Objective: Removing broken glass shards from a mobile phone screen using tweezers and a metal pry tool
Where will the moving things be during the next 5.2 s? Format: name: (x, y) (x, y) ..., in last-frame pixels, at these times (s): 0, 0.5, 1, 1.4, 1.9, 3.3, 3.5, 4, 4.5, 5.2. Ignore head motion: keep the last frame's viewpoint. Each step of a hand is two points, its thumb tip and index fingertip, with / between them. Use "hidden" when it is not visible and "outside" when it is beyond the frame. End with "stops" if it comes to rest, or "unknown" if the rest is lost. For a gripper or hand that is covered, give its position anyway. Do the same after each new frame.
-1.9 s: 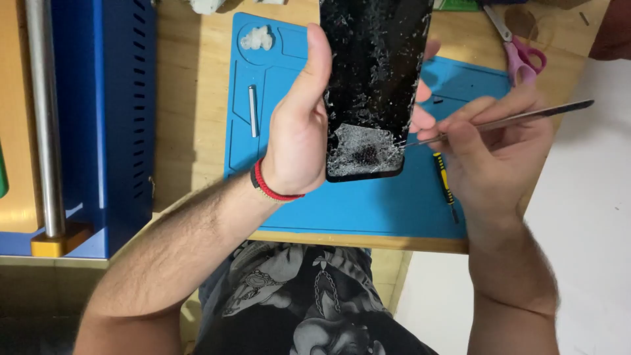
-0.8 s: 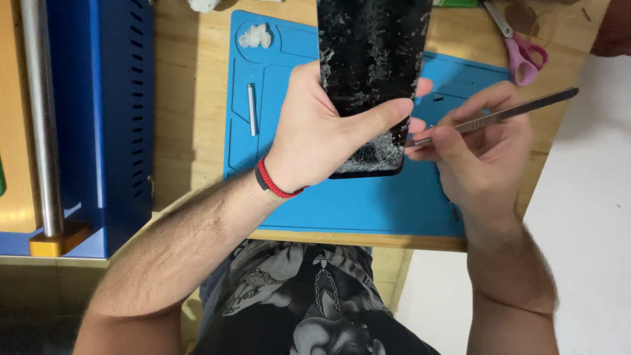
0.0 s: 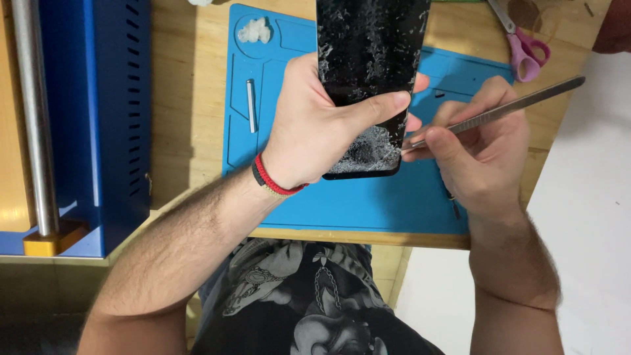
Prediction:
cracked black phone screen: (369, 74) (363, 72) (354, 77) (349, 79) (346, 80) (336, 56) (338, 62) (340, 68) (361, 81) (421, 73)
metal scalpel: (491, 115) (491, 115) (483, 121) (490, 119) (488, 120) (411, 78) stops
left hand: (408, 96)/(411, 83) (406, 93)/(408, 75) (388, 58)/(401, 58) (376, 48)/(389, 49) (371, 44)/(385, 45) (369, 34)/(384, 28) (371, 38)/(391, 38) (387, 53)/(406, 59) (395, 82)/(425, 32) (383, 96)/(449, 100)
right hand: (430, 131)/(457, 121) (429, 129)/(459, 120) (422, 134)/(453, 125) (429, 130)/(458, 123) (430, 132)/(461, 125) (426, 118)/(424, 118) (402, 122)/(419, 122) (408, 121)/(421, 130) (419, 129)/(434, 123) (410, 130)/(415, 130)

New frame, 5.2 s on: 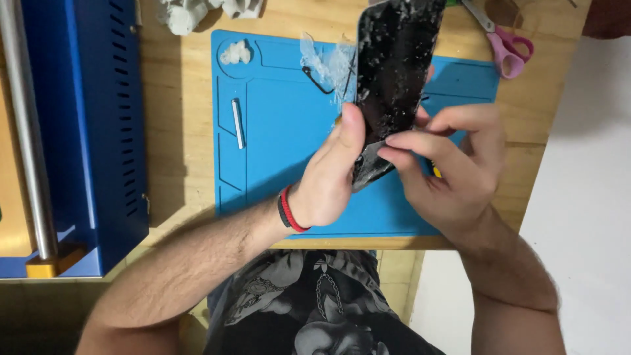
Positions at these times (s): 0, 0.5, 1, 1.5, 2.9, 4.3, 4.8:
cracked black phone screen: (391, 84) (416, 88) (330, 70) (352, 81) (514, 64) (526, 97) (437, 114)
metal scalpel: (376, 92) (376, 92) (376, 92) (427, 73) (619, 48) (424, 168) (526, 69)
left hand: (352, 111)/(423, 107) (366, 125)/(386, 158) (272, 73)/(353, 43) (306, 50)/(350, 18) (303, 58)/(360, 97) (401, 135)/(401, 139) (368, 114)/(446, 136)
right hand: (388, 139)/(394, 138) (374, 154)/(391, 145) (435, 88)/(437, 90) (424, 80)/(422, 92) (624, 48)/outside (546, 43)/(513, 34) (515, 70)/(512, 56)

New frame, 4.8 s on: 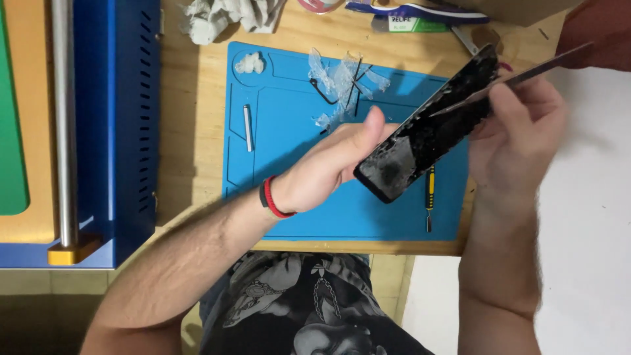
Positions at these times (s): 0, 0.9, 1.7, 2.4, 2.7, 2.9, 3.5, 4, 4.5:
cracked black phone screen: (432, 123) (438, 106) (423, 84) (425, 83) (426, 84) (425, 84) (419, 80) (416, 83) (417, 86)
metal scalpel: (508, 84) (528, 99) (479, 103) (468, 94) (471, 99) (470, 100) (464, 99) (461, 106) (462, 109)
left hand: (375, 118)/(440, 142) (394, 135)/(382, 121) (373, 114)/(377, 91) (372, 108)/(386, 78) (369, 105)/(384, 79) (368, 103)/(383, 77) (364, 96)/(374, 70) stops
right hand: (497, 89)/(495, 77) (524, 101)/(516, 98) (485, 102)/(480, 102) (491, 89)/(501, 92) (489, 94)/(505, 101) (487, 96)/(507, 103) (497, 92)/(501, 100) (492, 96)/(503, 101) (491, 100)/(503, 105)

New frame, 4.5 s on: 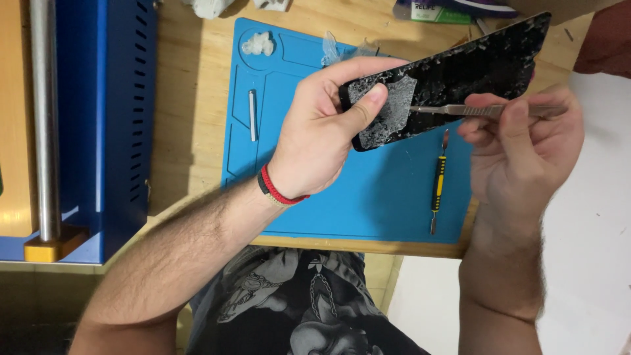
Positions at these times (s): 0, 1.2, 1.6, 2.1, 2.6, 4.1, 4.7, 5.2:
cracked black phone screen: (446, 84) (448, 73) (443, 55) (478, 95) (464, 91) (399, 122) (397, 125) (397, 128)
metal scalpel: (485, 110) (488, 117) (564, 109) (529, 106) (497, 109) (452, 136) (450, 142) (446, 144)
left hand: (385, 87)/(403, 64) (378, 79)/(394, 51) (373, 71)/(383, 32) (397, 107)/(425, 77) (391, 87)/(420, 66) (363, 66)/(396, 83) (373, 72)/(401, 88) (374, 73)/(401, 89)
right hand: (517, 103)/(529, 109) (517, 107)/(530, 118) (624, 117)/(626, 104) (575, 102)/(585, 112) (511, 106)/(512, 109) (447, 119)/(444, 124) (446, 124)/(443, 133) (445, 125)/(438, 136)

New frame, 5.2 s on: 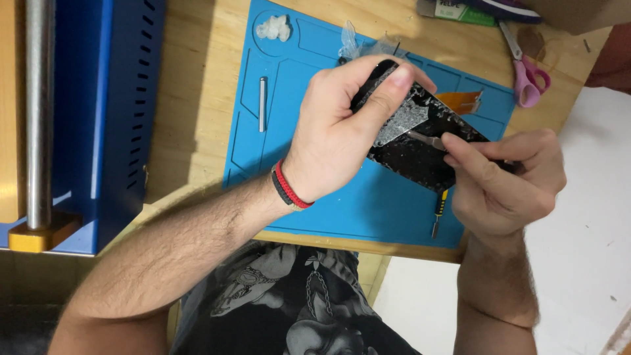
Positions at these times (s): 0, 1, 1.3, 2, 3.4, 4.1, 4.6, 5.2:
cracked black phone screen: (424, 132) (422, 163) (438, 123) (491, 82) (500, 111) (501, 110) (434, 74) (485, 21)
metal scalpel: (461, 151) (455, 164) (451, 153) (532, 178) (506, 171) hidden hidden (479, 91)
translucent cracked glass shard: hidden hidden hidden hidden (448, 143) (450, 143) (442, 122) (434, 101)
left hand: (407, 72)/(430, 91) (434, 108)/(445, 130) (408, 69)/(431, 85) (427, 119)/(433, 76) (429, 161)/(442, 133) (431, 155)/(451, 119) (384, 120)/(385, 86) (377, 69)/(369, 18)
right hand: (461, 131)/(455, 141) (467, 140)/(441, 160) (458, 136)/(446, 144) (459, 135)/(467, 130) (440, 143)/(459, 145) (447, 143)/(461, 144) outside (448, 100)/(440, 93)

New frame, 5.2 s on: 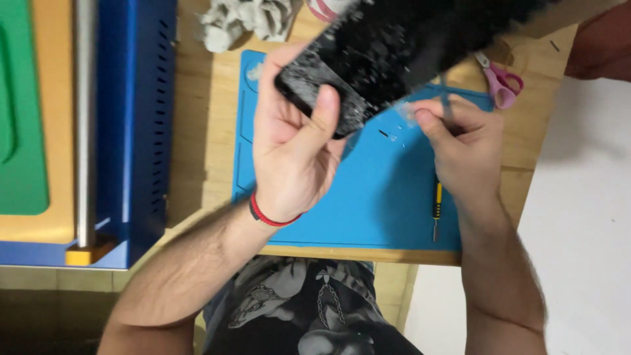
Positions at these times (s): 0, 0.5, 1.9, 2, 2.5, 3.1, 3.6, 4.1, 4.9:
cracked black phone screen: (404, 47) (445, 58) (376, 110) (429, 113) (406, 173) (395, 143) (396, 146) (395, 161) (357, 182)
metal scalpel: (445, 99) hidden (534, 88) (576, 93) (515, 91) (510, 96) (506, 129) (494, 143) (496, 128)
translucent cracked glass shard: (407, 111) hidden hidden hidden hidden hidden hidden hidden (439, 126)
left hand: (328, 93)/(317, 56) (351, 110)/(349, 63) (398, 154)/(391, 101) (419, 199)/(420, 116) (419, 169)/(424, 158) (410, 143)/(412, 119) (410, 144)/(410, 122) (406, 156)/(408, 125) (375, 149)/(416, 126)
right hand: (419, 109)/(411, 104) (390, 121)/(424, 85) (447, 122)/(496, 136) (491, 111)/(538, 132) (438, 125)/(488, 135) (444, 116)/(487, 134) (424, 129)/(485, 149) (421, 128)/(486, 165) (490, 143)/(506, 95)

